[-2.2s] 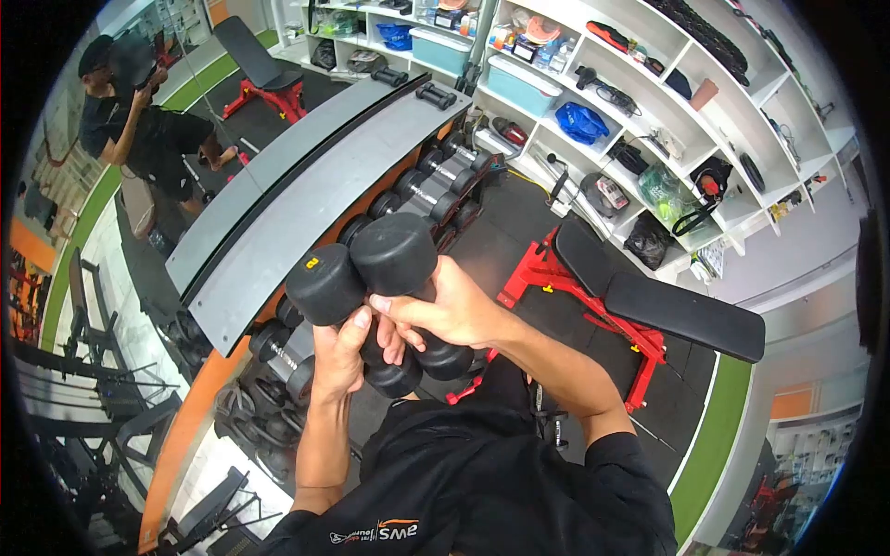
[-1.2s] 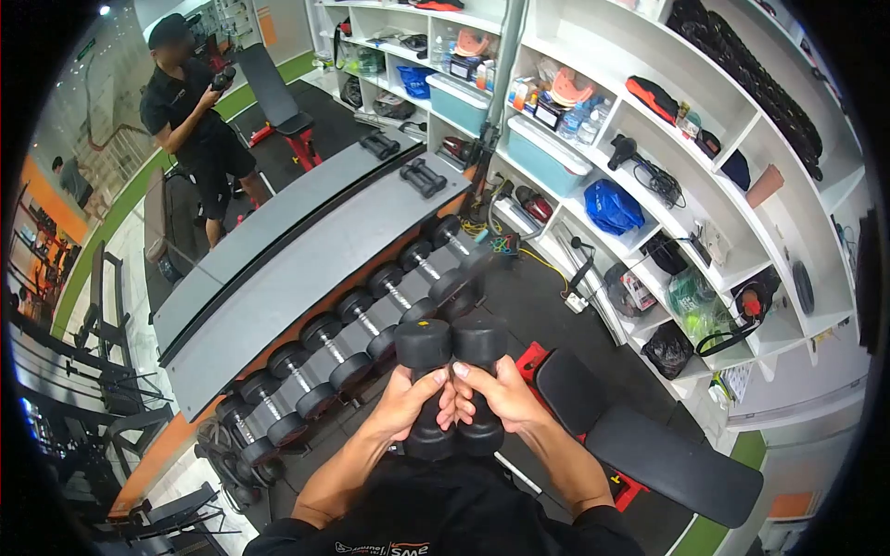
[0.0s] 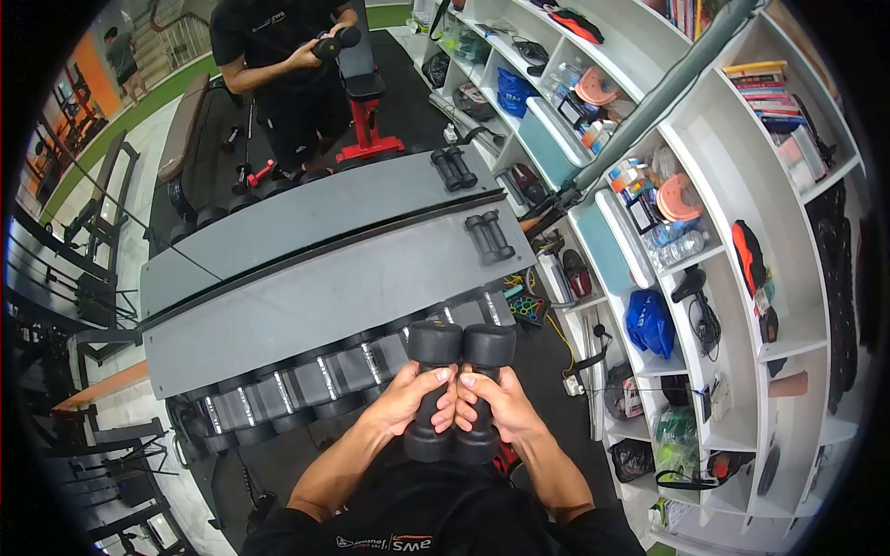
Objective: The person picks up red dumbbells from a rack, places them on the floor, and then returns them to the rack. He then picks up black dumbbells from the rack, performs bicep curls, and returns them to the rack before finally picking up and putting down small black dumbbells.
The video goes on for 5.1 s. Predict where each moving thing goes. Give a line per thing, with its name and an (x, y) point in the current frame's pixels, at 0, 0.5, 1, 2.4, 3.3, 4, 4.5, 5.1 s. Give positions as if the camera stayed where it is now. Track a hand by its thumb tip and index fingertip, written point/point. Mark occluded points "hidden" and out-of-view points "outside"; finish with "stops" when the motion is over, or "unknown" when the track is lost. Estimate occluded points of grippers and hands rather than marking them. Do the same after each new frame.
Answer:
small black dumbbell: (431, 393) (418, 356) (488, 318) (475, 291) (447, 259) (442, 253) stops
small black dumbbell: (481, 396) (469, 359) (522, 318) (498, 285) (466, 257) (461, 250) stops
left hand: (446, 367)/(454, 376) (430, 327)/(446, 339) (503, 292)/(506, 312) (485, 286)/(477, 273) (460, 260)/(441, 250) (452, 251)/(432, 241) stops
right hand: (464, 377)/(456, 376) (449, 339)/(445, 337) (506, 301)/(508, 312) (489, 275)/(488, 272) (463, 252)/(463, 241) (456, 244)/(462, 233) (456, 246)/(462, 235) (458, 239)/(466, 228)

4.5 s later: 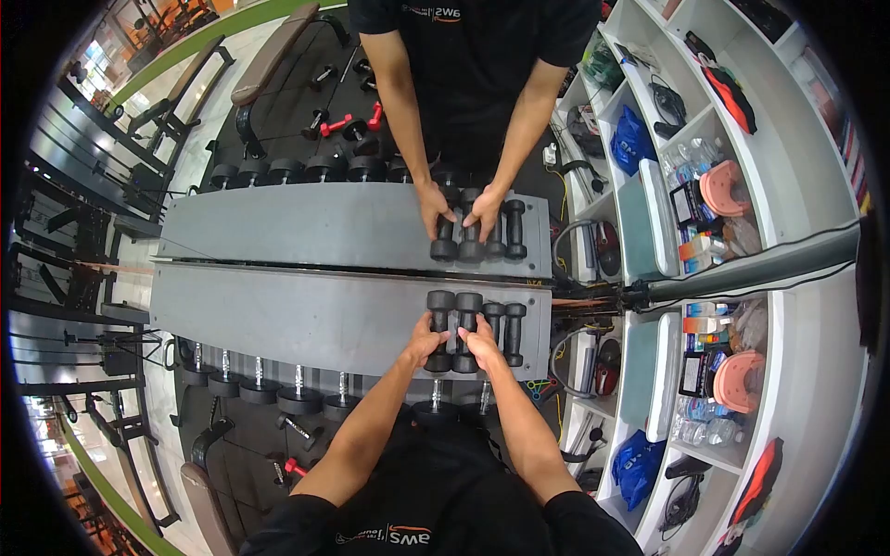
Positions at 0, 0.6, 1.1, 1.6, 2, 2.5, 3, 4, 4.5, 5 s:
left hand: (451, 334)/(437, 314) (451, 333)/(438, 311) (450, 334)/(438, 312) (451, 335)/(439, 314) (450, 334)/(440, 313) (453, 337)/(434, 315) (448, 373)/(426, 332) (446, 359)/(449, 354) (445, 384)/(435, 344) (343, 404)/(340, 384)
right hand: (459, 330)/(477, 314) (459, 329)/(479, 314) (462, 329)/(476, 318) (463, 335)/(480, 317) (474, 352)/(476, 330) (456, 388)/(468, 352) (452, 420)/(470, 387) (463, 449)/(484, 423) (453, 446)/(475, 417) (375, 426)/(390, 393)

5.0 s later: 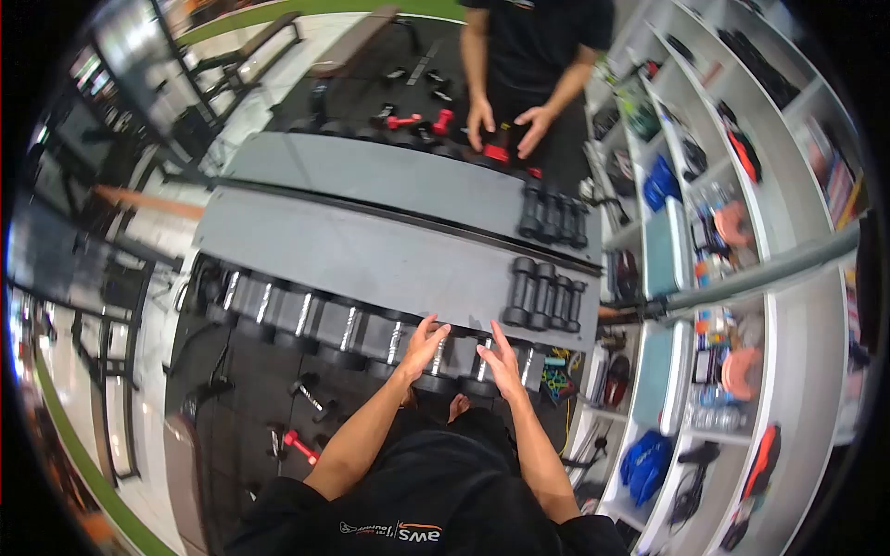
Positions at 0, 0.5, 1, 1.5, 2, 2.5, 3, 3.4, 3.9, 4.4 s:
left hand: (449, 327)/(437, 316) (390, 410)/(379, 394) (361, 461)/(349, 448) (316, 524)/(306, 510) (296, 539)/(292, 533) (278, 537)/(281, 536) outside/(286, 551) outside outside outside
right hand: (480, 348)/(493, 322) (460, 384)/(455, 347) (409, 433)/(394, 400) (323, 484)/(301, 457) (282, 498)/(257, 478) unknown

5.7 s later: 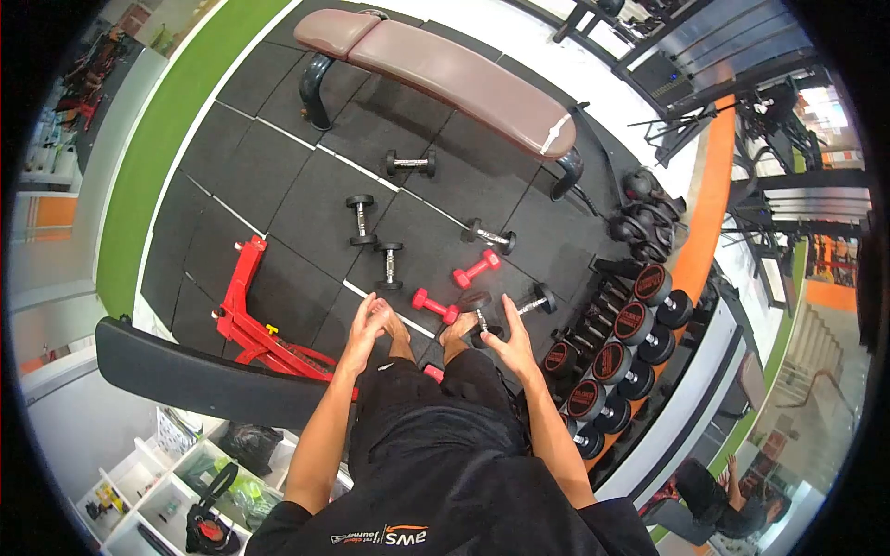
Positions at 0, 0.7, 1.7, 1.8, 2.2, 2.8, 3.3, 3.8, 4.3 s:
black 2.5 kg dumbbell with chrome handle: (389, 267) (389, 267) (391, 267) (392, 267) (391, 271) (392, 267) (394, 281) (417, 304) (433, 364)
black 2.5 kg dumbbell with chrome handle: (488, 235) (488, 235) (489, 236) (490, 237) (492, 236) (496, 250) (477, 288) (490, 308) (532, 392)
left hand: (384, 312)/(375, 294) (402, 278)/(379, 269) (400, 255)/(395, 259) (401, 255)/(399, 261) (395, 259)/(393, 265) (396, 257)/(392, 261) (403, 271)/(400, 276) (440, 291)/(434, 298) (469, 357)/(429, 366)
right hand: (483, 337)/(507, 295) (462, 282)/(480, 250) (480, 243)/(485, 228) (482, 240)/(485, 230) (486, 238)/(489, 234) (485, 254)/(489, 252) (464, 287)/(467, 281) (469, 302)/(472, 306) (517, 360)/(529, 385)

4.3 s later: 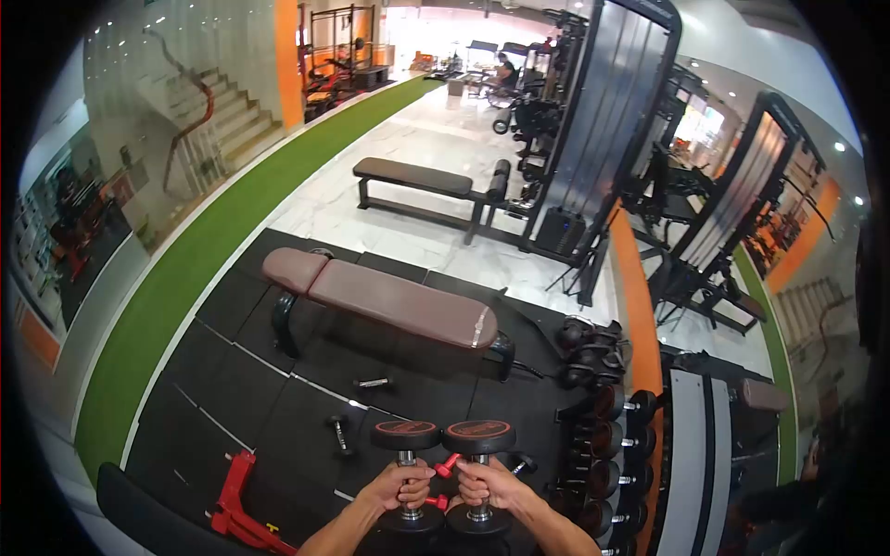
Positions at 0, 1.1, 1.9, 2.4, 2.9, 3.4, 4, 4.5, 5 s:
black 2.5 kg dumbbell with chrome handle: (407, 480) outside outside outside outside outside outside outside outside
black 2.5 kg dumbbell with chrome handle: (478, 478) outside hidden hidden hidden hidden hidden outside outside
left hand: (430, 471)/(405, 480) outside outside outside outside outside outside outside outside
right hand: (459, 461)/(475, 475) outside unknown

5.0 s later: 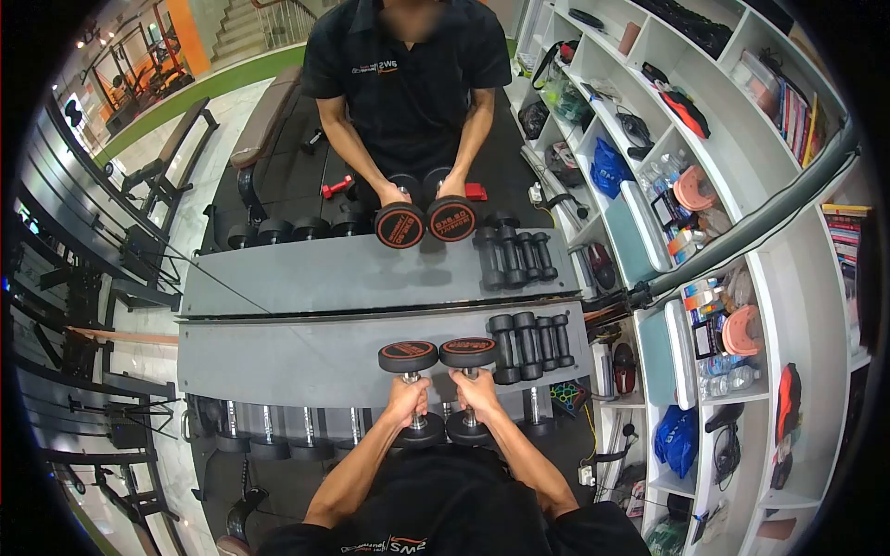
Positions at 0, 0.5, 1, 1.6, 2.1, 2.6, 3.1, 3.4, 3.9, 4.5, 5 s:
black 2.5 kg dumbbell with chrome handle: (412, 395) (425, 369) (430, 361) (428, 354) (429, 358) (429, 358) (428, 358) (428, 356) (427, 356) (429, 357) (424, 364)
black 2.5 kg dumbbell with chrome handle: (469, 392) (475, 365) (477, 356) (474, 350) (473, 352) (474, 353) (474, 351) (474, 354) (474, 354) (480, 359) (470, 363)
left hand: (430, 380)/(419, 390) (439, 356)/(432, 365) (441, 348)/(436, 355) (440, 345)/(435, 350) (440, 351)/(435, 356) (439, 351)/(436, 355) (432, 351)/(436, 359) (431, 348)/(433, 356) (431, 350)/(434, 357) (446, 346)/(416, 341) (436, 430)/(405, 383)
right hand: (451, 371)/(458, 382) (458, 347)/(468, 358) (460, 342)/(468, 351) (458, 337)/(466, 347) (459, 337)/(467, 347) (460, 338)/(465, 351) (461, 337)/(466, 350) (463, 339)/(468, 347) (461, 334)/(468, 348) (471, 378)/(480, 344) (448, 437)/(453, 391)

